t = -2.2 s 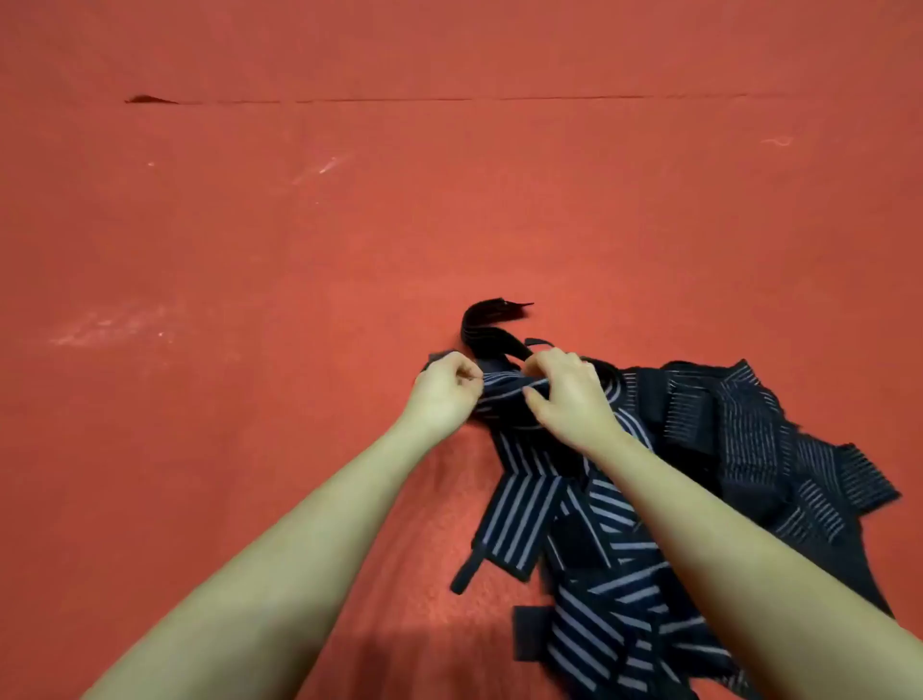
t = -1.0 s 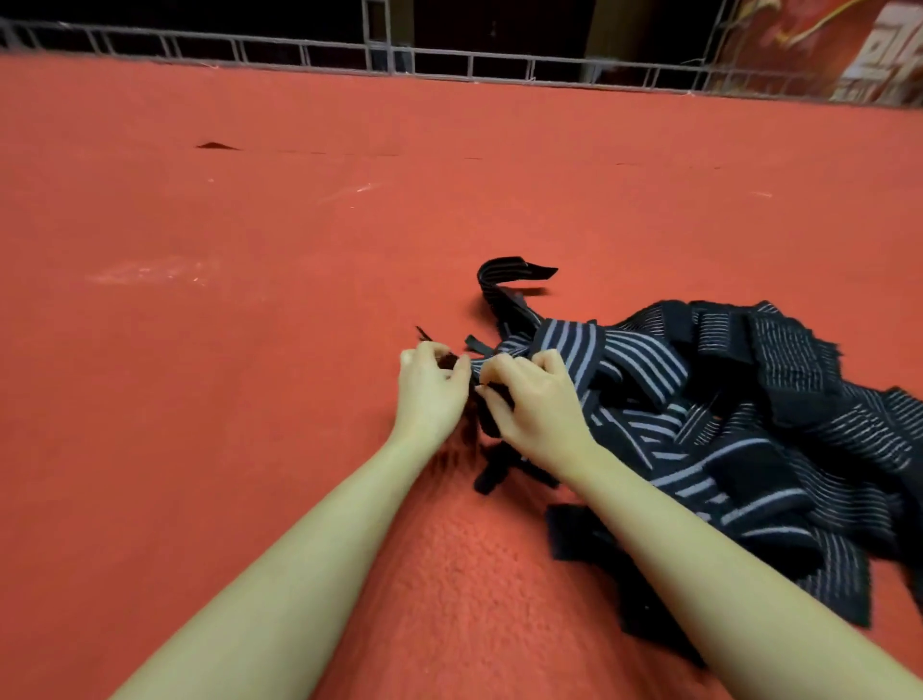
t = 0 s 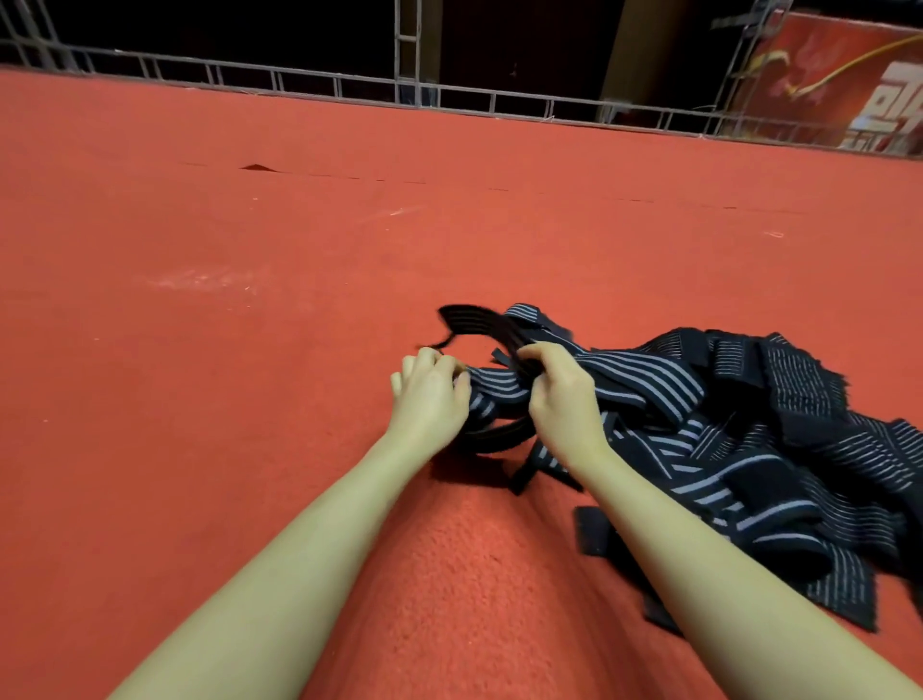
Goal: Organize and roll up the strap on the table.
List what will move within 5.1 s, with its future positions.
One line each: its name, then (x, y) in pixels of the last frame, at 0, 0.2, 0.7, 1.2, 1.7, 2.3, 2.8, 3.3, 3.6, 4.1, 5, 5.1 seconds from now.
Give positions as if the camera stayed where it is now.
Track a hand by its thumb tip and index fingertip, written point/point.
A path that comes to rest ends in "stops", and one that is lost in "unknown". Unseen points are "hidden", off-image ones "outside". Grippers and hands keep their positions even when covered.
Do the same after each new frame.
black strap with grey stripes: (493, 393) (468, 406) (402, 499) (420, 501) (401, 481) (423, 368) (426, 424) (351, 452) (341, 436) (383, 426) (412, 502) (414, 500)
left hand: (460, 370)/(458, 371) (476, 319)/(457, 365) (372, 415)/(344, 364) (455, 392)/(441, 386) (433, 364)/(421, 377) (419, 205)/(417, 228) (368, 128)/(361, 110) (368, 293)/(374, 297) (358, 299)/(363, 305) (387, 350)/(380, 371) (383, 437)/(388, 457) (372, 429)/(373, 425)
right hand: (546, 378)/(523, 350) (503, 381)/(484, 361) (484, 409)/(470, 377) (467, 410)/(473, 368) (500, 369)/(495, 346) (445, 358)/(439, 337) (440, 307)/(434, 315) (393, 432)/(406, 421) (344, 477)/(347, 468) (418, 428)/(393, 397) (425, 439)/(426, 441) (423, 448)/(432, 436)

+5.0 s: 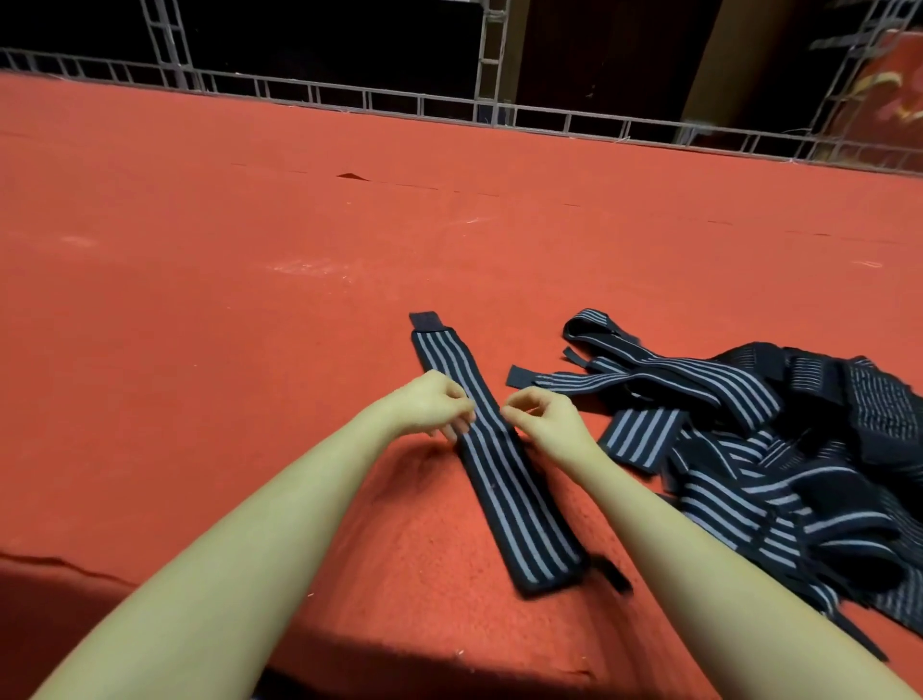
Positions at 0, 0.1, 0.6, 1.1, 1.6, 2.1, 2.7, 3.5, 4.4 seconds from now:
black strap with grey stripes: (493, 455) (492, 457) (491, 456) (489, 422) (498, 451) stops
black strap with grey stripes: (620, 385) (620, 385) (620, 385) (620, 385) (637, 387) (673, 375) (630, 323) (612, 383) (601, 319)
left hand: (466, 404)/(469, 422) (455, 397)/(454, 397) (443, 361)/(429, 345) (456, 337)/(462, 307) (515, 368)/(524, 348) (562, 343)/(566, 334) (565, 252)/(557, 228) (556, 218)/(584, 208) (591, 123)/(588, 128)
right hand: (501, 411)/(502, 413) (498, 420)/(505, 412) (472, 377)/(484, 366) (497, 347)/(496, 352) (549, 385)/(555, 385) (596, 338)/(597, 354) (652, 334)/(642, 328) (627, 276)/(626, 228) (587, 266)/(588, 249)

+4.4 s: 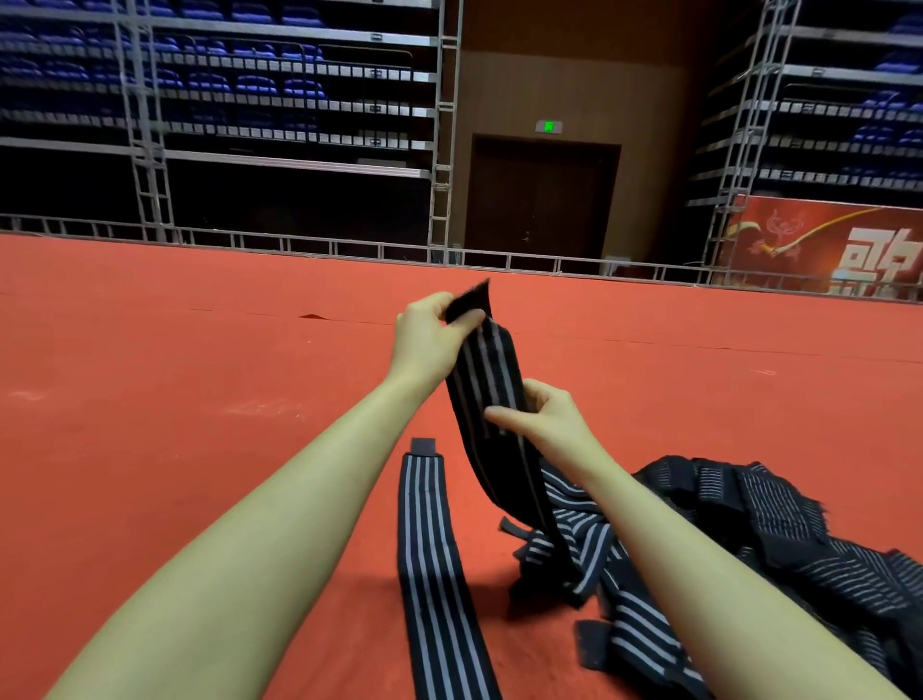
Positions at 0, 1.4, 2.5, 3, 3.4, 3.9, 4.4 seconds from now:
black strap with grey stripes: (436, 577) (436, 577) (436, 577) (440, 490) (434, 468) hidden hidden
black strap with grey stripes: (508, 455) (493, 482) (437, 583) (430, 558) (423, 536) (428, 510) (447, 507)
left hand: (476, 311)/(474, 315) (459, 367)/(464, 352) (387, 428)/(390, 430) (399, 434)/(394, 433) (401, 409)/(401, 429) (438, 366)/(441, 372) (463, 335)/(463, 344)
right hand: (489, 412)/(489, 398) (498, 455)/(491, 446) (456, 477)/(458, 483) (422, 446)/(437, 453) (427, 419)/(429, 417) (452, 375)/(449, 374) (485, 341)/(473, 343)

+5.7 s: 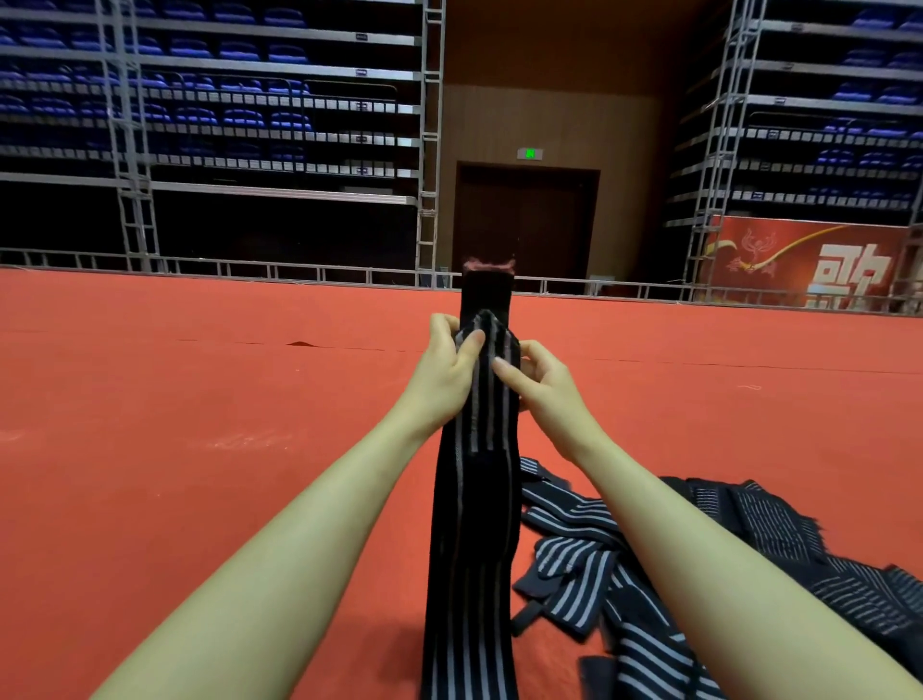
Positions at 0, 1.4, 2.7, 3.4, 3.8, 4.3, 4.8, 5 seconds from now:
black strap with grey stripes: hidden hidden hidden (433, 678) (421, 682) (433, 654) (423, 649) (431, 628)
black strap with grey stripes: (479, 505) (475, 560) (484, 574) (479, 574) (468, 584) (473, 575) (467, 578) (472, 584)
left hand: (479, 326)/(470, 329) (467, 412)/(449, 410) (486, 441)/(460, 436) (451, 464)/(463, 436) (472, 458)/(459, 459) (462, 476)/(444, 445) (445, 515)/(447, 469) (440, 510)/(453, 487)
right hand: (495, 360)/(494, 360) (482, 429)/(478, 407) (510, 420)/(486, 444) (489, 473)/(484, 433) (507, 461)/(477, 434) (480, 484)/(471, 458) (480, 462)/(463, 471) (478, 473)/(462, 475)

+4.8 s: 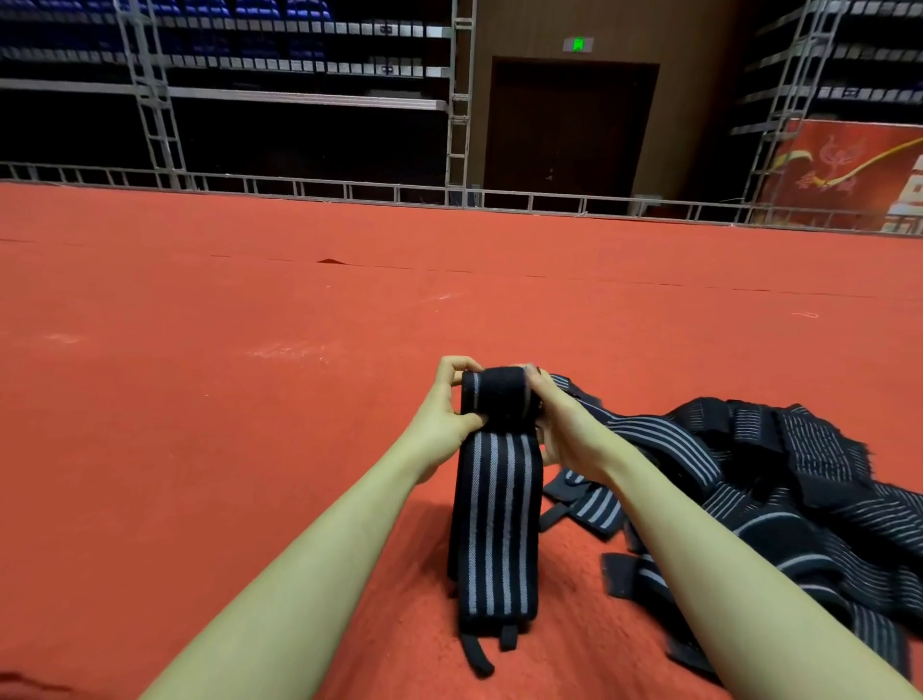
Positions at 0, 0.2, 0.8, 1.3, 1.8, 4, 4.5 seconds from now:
black strap with grey stripes: (456, 534) (463, 518) (482, 464) (470, 465) (470, 465) (450, 401) (446, 385)
black strap with grey stripes: (499, 476) (503, 481) (489, 479) (480, 491) (474, 477) (450, 401) (446, 385)
left hand: (478, 418)/(482, 373) (474, 412)/(488, 391) (482, 405)/(486, 435) (461, 446)/(437, 431) (456, 485)/(461, 444) (439, 391)/(441, 402) (428, 376)/(426, 378)
right hand: (515, 368)/(497, 378) (512, 380)/(496, 382) (498, 425)/(492, 419) (481, 436)/(484, 434) (481, 437)/(480, 437) (472, 393)/(471, 382) (460, 380)/(465, 372)

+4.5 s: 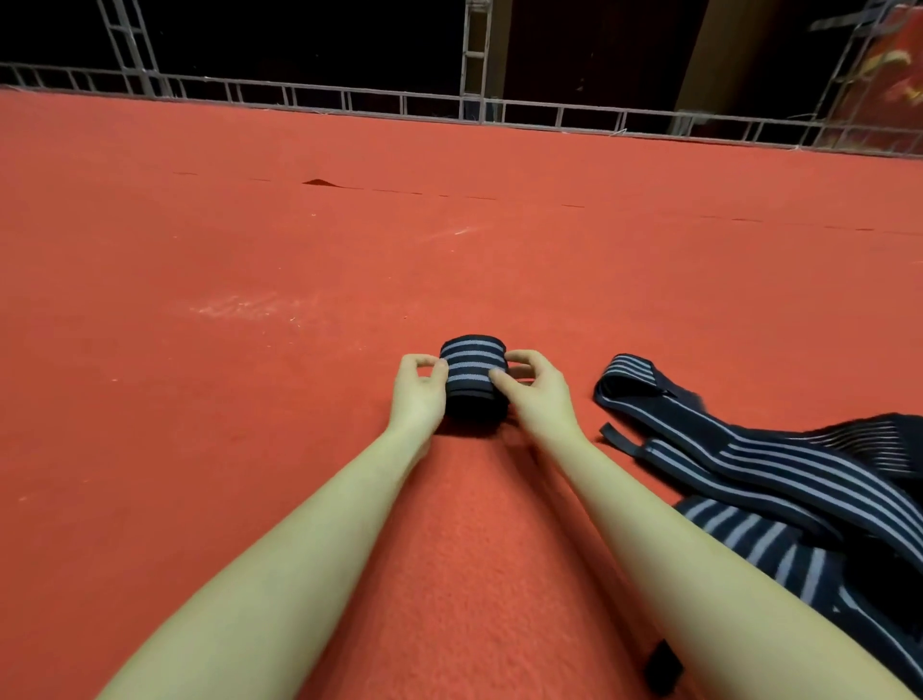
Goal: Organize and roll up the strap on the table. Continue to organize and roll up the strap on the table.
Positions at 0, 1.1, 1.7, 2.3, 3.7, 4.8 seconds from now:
black strap with grey stripes: (681, 423) (676, 414) (691, 400) (733, 414) (665, 566) hidden
left hand: (444, 360)/(442, 364) (645, 421)/(649, 406) (643, 380)/(649, 318) (691, 284)/(693, 297) (584, 441)/(603, 394) unknown
right hand: (495, 371)/(502, 356) (665, 424)/(701, 407) (686, 400)/(688, 383) (712, 381)/(764, 297) (685, 498)/(647, 418) unknown

